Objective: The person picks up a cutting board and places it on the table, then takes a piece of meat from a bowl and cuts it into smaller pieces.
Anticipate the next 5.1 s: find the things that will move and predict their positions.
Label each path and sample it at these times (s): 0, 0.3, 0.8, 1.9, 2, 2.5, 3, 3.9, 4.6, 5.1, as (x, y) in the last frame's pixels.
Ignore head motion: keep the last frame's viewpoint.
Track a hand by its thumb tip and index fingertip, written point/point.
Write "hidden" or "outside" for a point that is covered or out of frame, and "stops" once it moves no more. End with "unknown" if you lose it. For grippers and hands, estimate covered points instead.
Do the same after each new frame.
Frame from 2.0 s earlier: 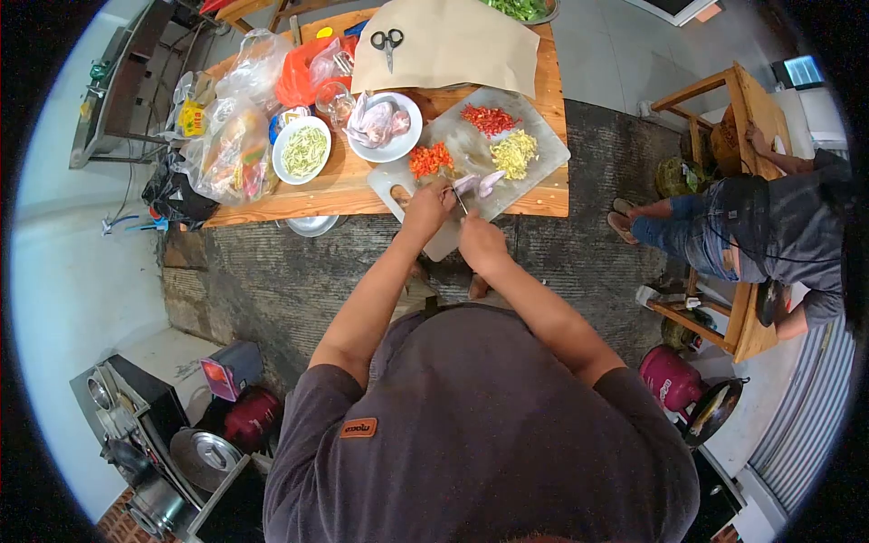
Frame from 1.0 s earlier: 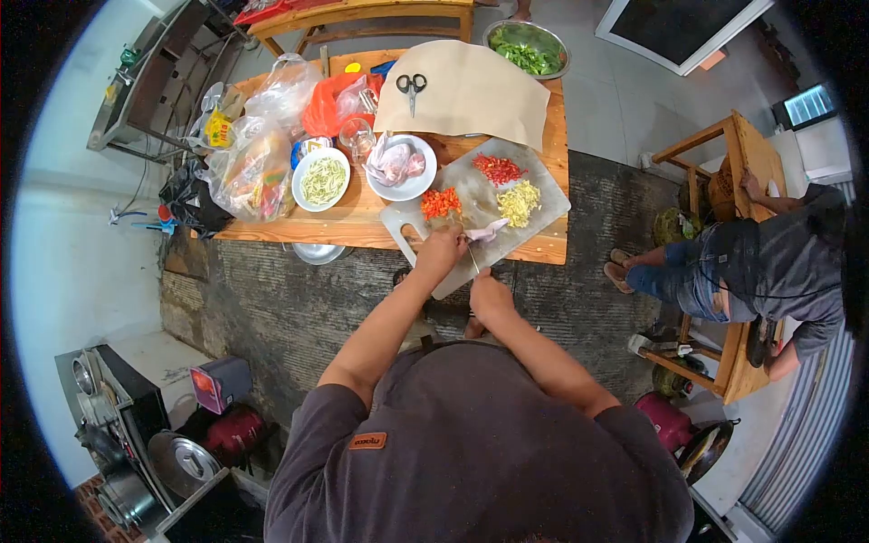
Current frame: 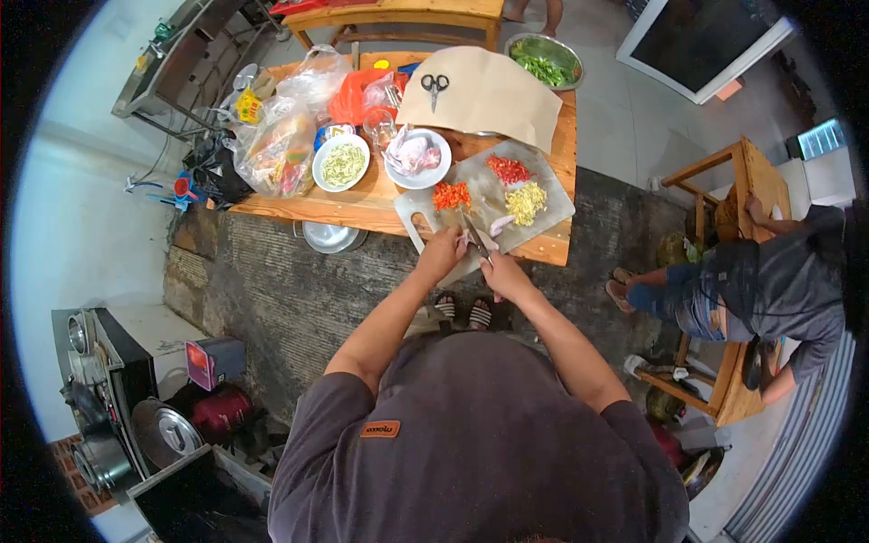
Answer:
kitchen knife: (477, 239) (502, 245) (475, 225) (466, 209) (465, 209) (469, 205) (491, 235) (474, 241) stops
right hand: (484, 261)/(492, 265) (494, 267)/(506, 269) (478, 257)/(492, 243) (486, 245)/(489, 227) (485, 247)/(488, 234) (481, 238)/(492, 222) (490, 259)/(499, 263) (471, 263)/(480, 268) (471, 258)/(480, 261) (472, 268)/(480, 266)

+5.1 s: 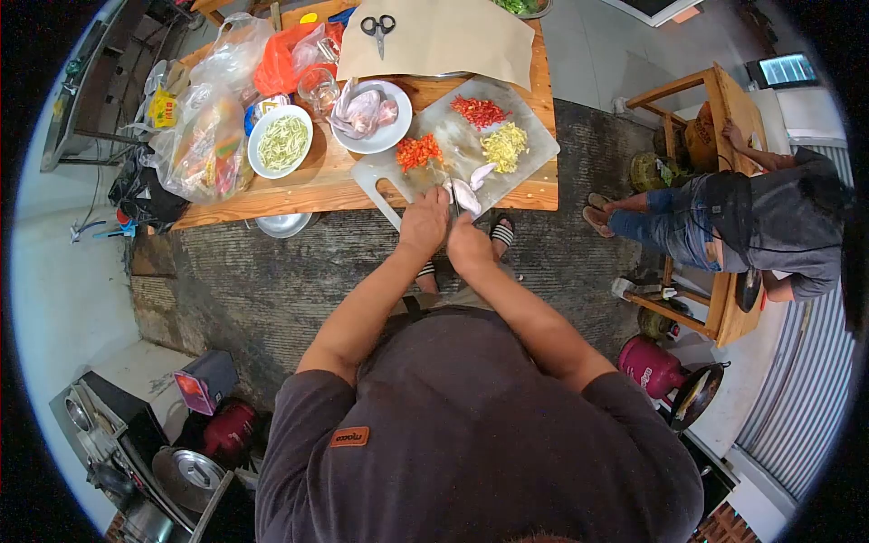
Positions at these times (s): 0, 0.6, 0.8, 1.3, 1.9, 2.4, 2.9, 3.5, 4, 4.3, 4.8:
kitchen knife: (452, 198) (453, 196) (456, 207) (452, 190) (456, 197) (458, 205) (454, 213) (454, 218) (481, 216) (489, 224) (483, 229)
left hand: (444, 210)/(437, 192) (445, 209)/(440, 194) (446, 208)/(439, 193) (445, 209)/(439, 196) (442, 203)/(431, 202) (442, 204)/(428, 200) (448, 205)/(435, 200) (431, 198)/(416, 192) (447, 207)/(429, 204) (455, 207)/(436, 201) (467, 204)/(439, 196)
right hand: (459, 231)/(466, 227) (459, 230)/(466, 225) (461, 235)/(467, 230) (460, 228)/(468, 220) (468, 231)/(474, 223) (464, 238)/(474, 231) (463, 244)/(469, 239) (466, 248)/(473, 243) (483, 237)/(495, 236) (495, 248)/(504, 246) (491, 250)/(500, 244)

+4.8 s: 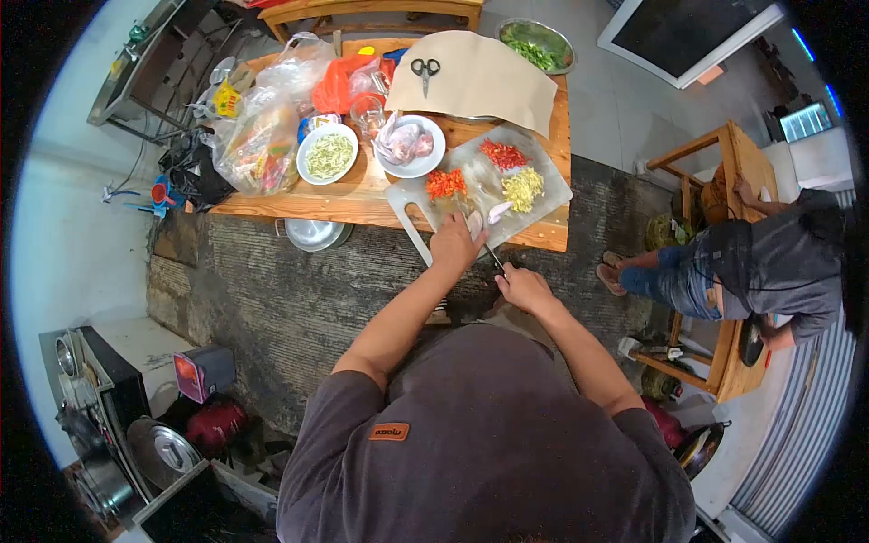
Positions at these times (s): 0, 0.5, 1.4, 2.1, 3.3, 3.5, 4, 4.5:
kitchen knife: (494, 258) (508, 253) (519, 241) (518, 250) (525, 255) (529, 255) stops
raw chicken wing: (474, 223) (476, 222) (479, 229) (480, 231) (421, 160) stops
left hand: (483, 233)/(459, 222) (481, 234)/(459, 220) (475, 246)/(462, 225) (478, 246)/(467, 216) (423, 175)/(416, 155) (424, 170)/(421, 154) (498, 216)/(491, 204) (494, 216)/(492, 207)
right hand: (500, 277)/(508, 274) (517, 275)/(527, 272) (524, 262)/(534, 260) (521, 270)/(532, 270) (525, 279)/(535, 268) (529, 279)/(539, 272) (530, 277)/(539, 273) (533, 274)/(544, 276)

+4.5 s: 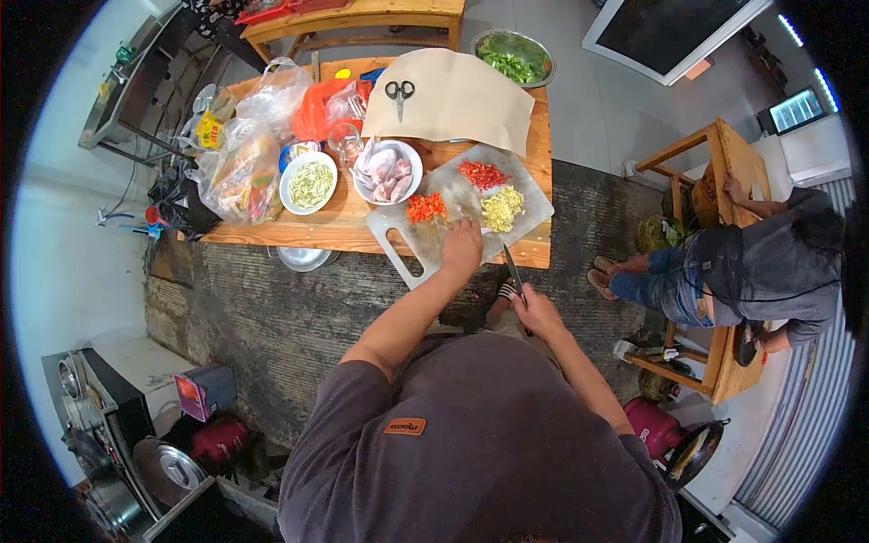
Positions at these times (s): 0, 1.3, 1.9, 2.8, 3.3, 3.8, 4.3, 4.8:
kitchen knife: (512, 271) (509, 275) (506, 274) (515, 277) (512, 280) (505, 277) (503, 271) (494, 253)
chicken wing tip: (485, 229) (472, 237) (382, 172) hidden hidden hidden hidden hidden
raw chicken leg: (380, 163) (380, 163) (380, 163) (387, 160) (380, 165) (370, 161) (367, 162) (423, 239)
left hand: (473, 239)/(472, 229) (468, 249)/(462, 239) (400, 192)/(394, 187) (370, 151)/(367, 148) (363, 157)/(360, 156) (355, 139)/(349, 139) (349, 140)/(342, 144) (404, 215)/(393, 221)
right hand: (514, 295)/(526, 296) (508, 299)/(520, 292) (504, 300)/(518, 283) (514, 302)/(526, 305) (511, 303)/(523, 307) (505, 301)/(518, 305) (501, 298)/(511, 293) (490, 277)/(498, 282)

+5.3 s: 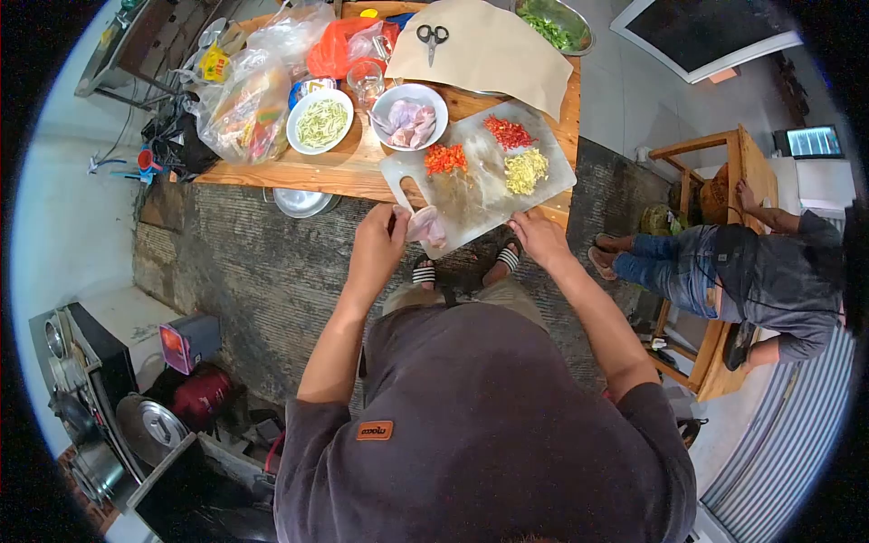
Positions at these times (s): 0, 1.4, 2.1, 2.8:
kitchen knife: (500, 212) (453, 191) (463, 176) (454, 174)
raw chicken leg: (426, 225) (415, 243) (403, 247) (413, 245)
left hand: (407, 214)/(400, 217) (396, 237)/(390, 237) (384, 243)/(380, 242) (394, 241)/(389, 244)
right hand: (514, 224)/(518, 218) (470, 200)/(476, 190) (492, 181)/(490, 169) (482, 179)/(482, 168)

